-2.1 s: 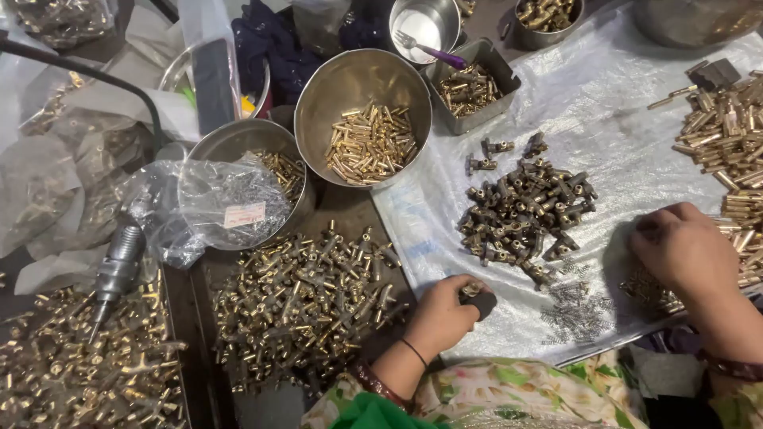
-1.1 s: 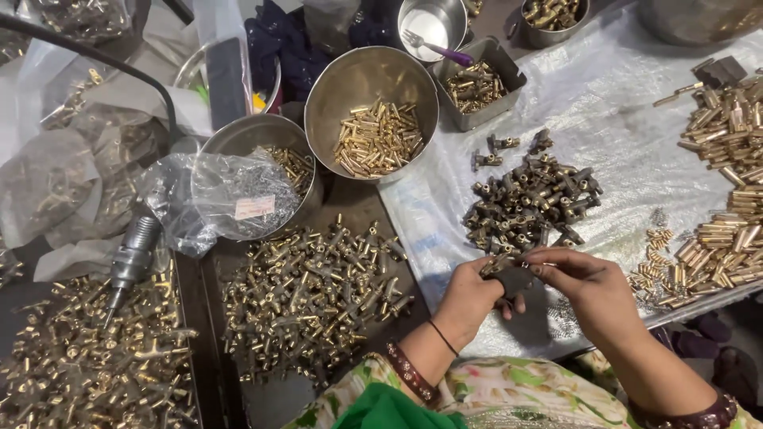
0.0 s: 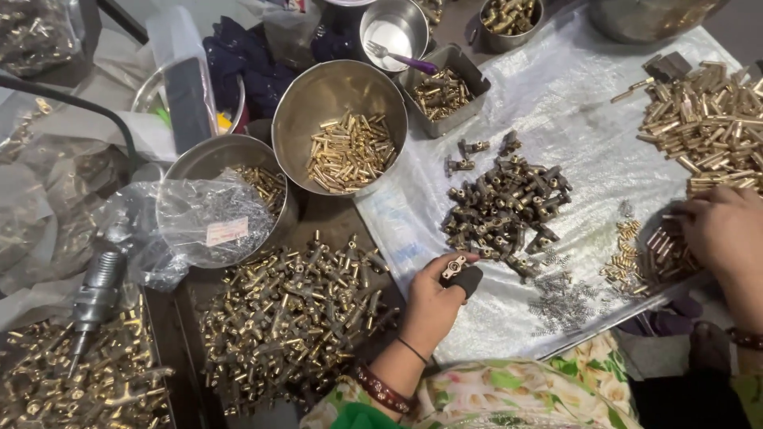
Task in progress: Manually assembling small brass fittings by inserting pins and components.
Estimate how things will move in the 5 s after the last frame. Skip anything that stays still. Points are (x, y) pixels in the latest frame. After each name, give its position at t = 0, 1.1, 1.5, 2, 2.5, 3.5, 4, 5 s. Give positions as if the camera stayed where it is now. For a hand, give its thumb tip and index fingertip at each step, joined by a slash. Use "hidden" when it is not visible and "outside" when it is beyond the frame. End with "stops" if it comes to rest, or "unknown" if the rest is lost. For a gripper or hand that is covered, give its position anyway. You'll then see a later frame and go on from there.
brass T-shaped fitting: (454, 268) (477, 265) (493, 278) (486, 279) (492, 305) (477, 289) (480, 296) (477, 305)
left hand: (475, 275)/(478, 261) (486, 288)/(494, 260) (500, 294)/(500, 276) (491, 300)/(500, 285) (498, 278)/(510, 306) (460, 262)/(482, 287) (469, 280)/(488, 291) (470, 263)/(504, 265)
right hand: (680, 213)/(682, 205) (533, 257)/(519, 237) (521, 260)/(507, 250) (507, 275)/(498, 261) (559, 258)/(550, 246) (498, 294)/(495, 280) (494, 296)/(497, 287) (544, 260)/(535, 238)

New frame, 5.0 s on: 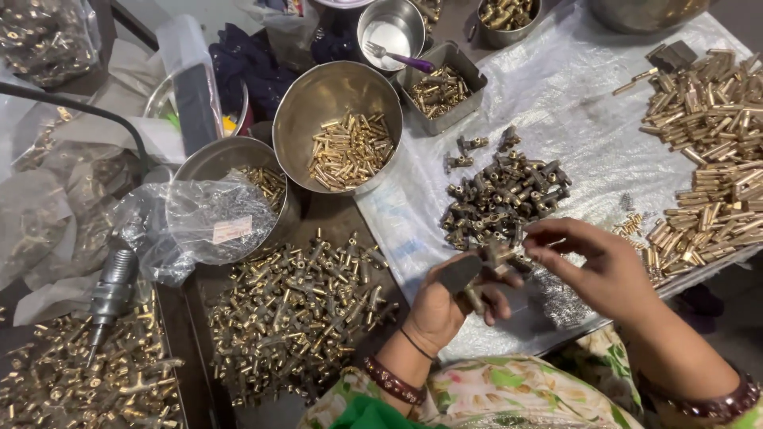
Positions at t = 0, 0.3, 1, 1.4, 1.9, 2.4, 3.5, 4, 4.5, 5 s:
brass T-shaped fitting: (473, 298) (446, 321) (393, 366) (393, 366) hidden hidden hidden hidden hidden hidden
brass T-shaped fitting: (498, 255) (473, 263) (373, 255) (303, 260) (487, 289) (460, 271) (476, 276) (485, 283) (473, 270) (470, 270)
left hand: (467, 256)/(502, 257) (488, 272)/(496, 265) (382, 274)/(385, 249) (316, 284)/(315, 249) (503, 305)/(513, 295) (474, 282)/(484, 274) (487, 296)/(488, 276) (487, 301)/(496, 275) (488, 282)/(496, 267) (486, 283)/(492, 271)
right hand: (543, 253)/(534, 231) (543, 251)/(542, 238) (528, 252)/(541, 250) (533, 248)/(540, 249) (666, 218)/(671, 215) (678, 219)/(679, 209) (523, 275)/(517, 272) (504, 285)/(501, 271) (688, 192)/(691, 184) (666, 224)/(666, 212)

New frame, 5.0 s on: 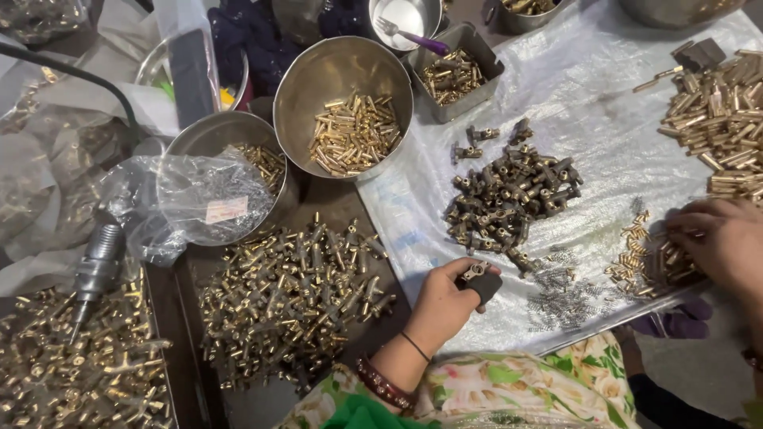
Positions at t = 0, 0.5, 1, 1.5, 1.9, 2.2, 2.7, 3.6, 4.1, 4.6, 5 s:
brass T-shaped fitting: (475, 272) (484, 288) (492, 288) (495, 296) (478, 310) (478, 300) (472, 293) (471, 302) hidden hidden hidden
brass T-shaped fitting: (521, 261) (521, 261) (521, 261) (521, 261) (521, 261) (521, 261) hidden hidden (484, 278) (463, 264) (475, 285)
left hand: (491, 286)/(497, 274) (504, 300)/(505, 292) (490, 311)/(502, 287) (501, 317)/(506, 325) (478, 277)/(492, 312) (476, 270)/(490, 307) (461, 258)/(486, 292) (470, 275)/(489, 285) (482, 300)/(486, 275) (476, 282)/(472, 264) (480, 301)/(486, 289)
right hand: (675, 234)/(676, 221) (653, 233)/(664, 218) (516, 272)/(507, 263) (518, 296)/(506, 286) (643, 208)/(641, 197) (629, 218)/(634, 213) (502, 292)/(499, 279) (525, 265)/(527, 248) (495, 266)/(489, 253) (514, 264)/(508, 248) (523, 267)/(520, 256)

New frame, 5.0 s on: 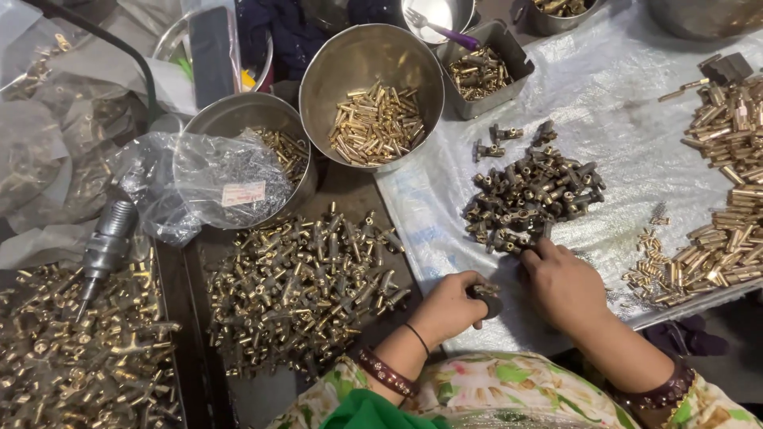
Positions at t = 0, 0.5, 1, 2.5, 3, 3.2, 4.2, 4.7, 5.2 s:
brass T-shaped fitting: (485, 290) (482, 288) (473, 269) (496, 286) (491, 301) (478, 295) (477, 294) (469, 314) (469, 315)
left hand: (489, 306)/(495, 294) (487, 305)/(499, 284) (476, 288)/(493, 272) (490, 312)/(509, 292) (498, 285)/(508, 296) (484, 273)/(495, 288) (473, 252)/(489, 284) (488, 270)/(485, 301) (489, 284)/(503, 286)
right hand: (534, 274)/(531, 262) (508, 294)/(502, 284) (694, 233)/(708, 228) (514, 280)/(510, 271) (562, 261)/(552, 249) (677, 230)/(676, 222) (497, 291)/(498, 279) (578, 207)/(582, 194) (620, 213)/(629, 204)

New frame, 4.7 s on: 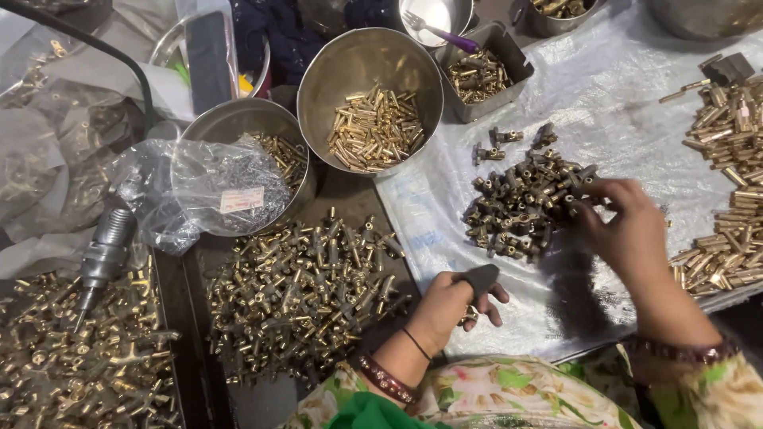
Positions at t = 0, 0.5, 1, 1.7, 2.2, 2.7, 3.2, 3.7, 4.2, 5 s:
brass T-shaped fitting: hidden hidden (479, 282) (490, 298) (479, 286) (481, 284) (488, 298) (489, 307) (489, 319) (465, 310)
left hand: (488, 272)/(484, 303) (488, 287)/(502, 288) (491, 292)/(495, 273) (497, 309)/(491, 274) (500, 297)/(493, 280) (499, 296)/(504, 286) (505, 311)/(508, 302) (496, 327)/(509, 305) (498, 305)/(509, 314) (453, 264)/(484, 302)
right hand: (578, 209)/(581, 196) (620, 214)/(629, 205) (556, 272)/(551, 257) (502, 292)/(501, 281) (628, 229)/(625, 207) (692, 244)/(702, 235) (615, 233)/(613, 224) (516, 294)/(514, 286) (609, 249)/(607, 238) (568, 265)/(566, 251)

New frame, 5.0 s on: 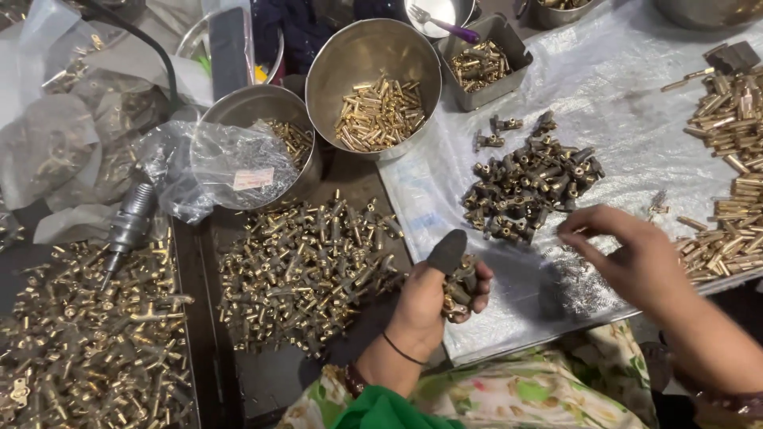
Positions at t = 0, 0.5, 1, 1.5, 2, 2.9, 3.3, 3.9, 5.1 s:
brass T-shaped fitting: (461, 281) (471, 291) (478, 306) hidden hidden hidden hidden hidden hidden
brass T-shaped fitting: hidden hidden hidden hidden hidden (464, 227) (483, 263) (492, 279) (505, 281)
left hand: (452, 237)/(480, 275) (454, 250)/(480, 278) (471, 272)/(487, 287) (315, 269)/(292, 229) (315, 273)/(301, 234) (474, 243)/(494, 230) (493, 277)/(500, 259) (497, 300)/(513, 283) (525, 297)/(534, 283)
right hand: (567, 245)/(565, 231) (492, 287)/(492, 274) (489, 301)/(491, 288) (587, 245)/(605, 222) (596, 246)/(611, 228) (553, 231)/(555, 207) (536, 257)/(539, 245) (563, 249)/(558, 236) (558, 281)/(552, 269)

